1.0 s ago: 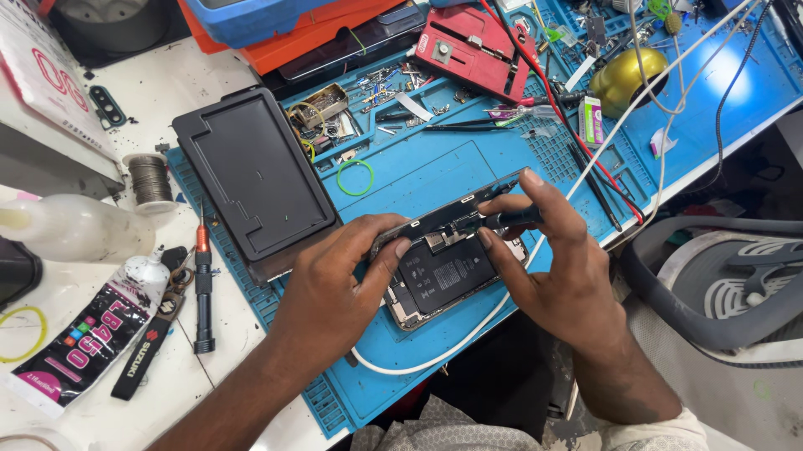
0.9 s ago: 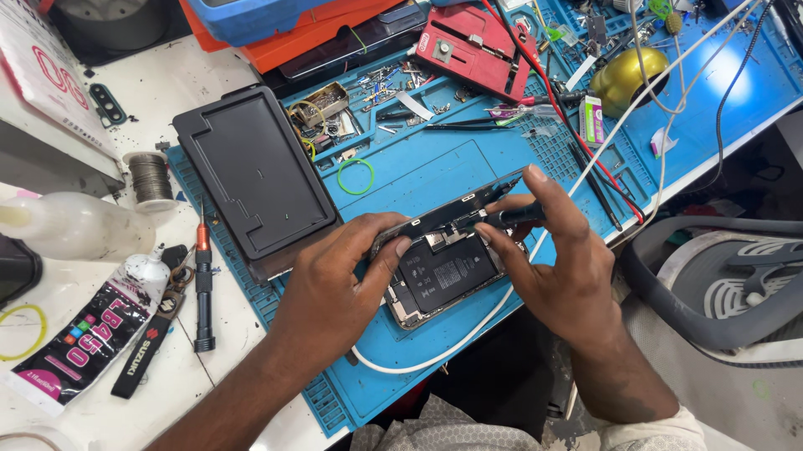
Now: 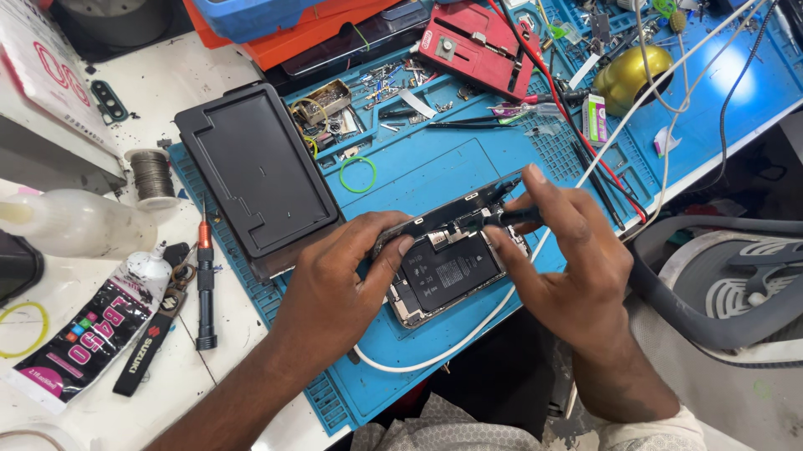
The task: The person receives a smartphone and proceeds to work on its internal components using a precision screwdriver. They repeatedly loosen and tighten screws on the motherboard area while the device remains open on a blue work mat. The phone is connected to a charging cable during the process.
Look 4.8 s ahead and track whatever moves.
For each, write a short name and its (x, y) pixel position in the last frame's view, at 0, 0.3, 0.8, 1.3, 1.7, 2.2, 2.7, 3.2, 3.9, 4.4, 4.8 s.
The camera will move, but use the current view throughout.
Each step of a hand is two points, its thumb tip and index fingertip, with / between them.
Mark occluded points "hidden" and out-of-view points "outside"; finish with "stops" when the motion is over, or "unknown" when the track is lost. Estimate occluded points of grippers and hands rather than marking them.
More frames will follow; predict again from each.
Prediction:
black precision screwdriver with green collar: (508, 218) (512, 218) (514, 219) (518, 213) (520, 211) (527, 206) (540, 211) (690, 228) (683, 245) stops
right hand: (495, 227)/(537, 165) (499, 230)/(541, 172) (494, 235)/(543, 170) (505, 227)/(551, 158) (503, 223)/(551, 155) (499, 225)/(545, 144) (507, 226)/(563, 148) (694, 236)/(775, 184) (700, 248)/(742, 210) (714, 248)/(740, 219) (713, 242)/(732, 214)

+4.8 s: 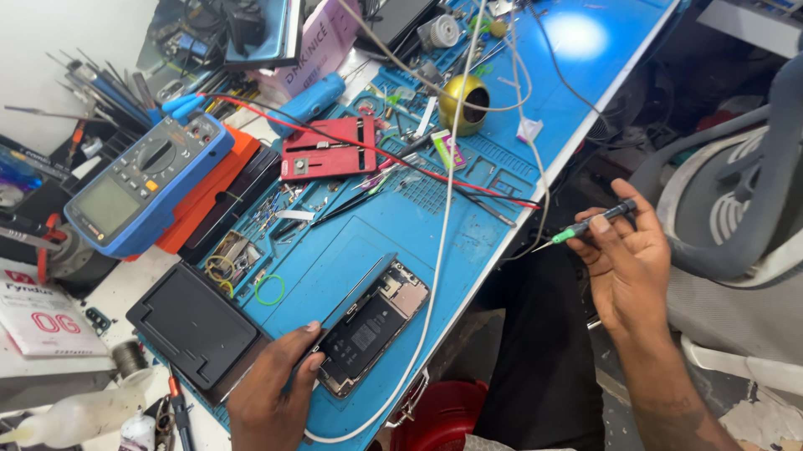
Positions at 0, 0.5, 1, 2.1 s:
black smartphone with hinged-open screen: (369, 326) (370, 322) (363, 318) (356, 308)
black precision screwdriver with green collar: (585, 227) (576, 221) (566, 220) (549, 221)
left hand: (322, 351)/(310, 323) (320, 353)/(318, 316) (326, 352)/(320, 319) (351, 368)/(331, 329)
right hand: (599, 220)/(616, 183) (589, 213)/(604, 179) (575, 215)/(592, 185) (560, 214)/(572, 187)

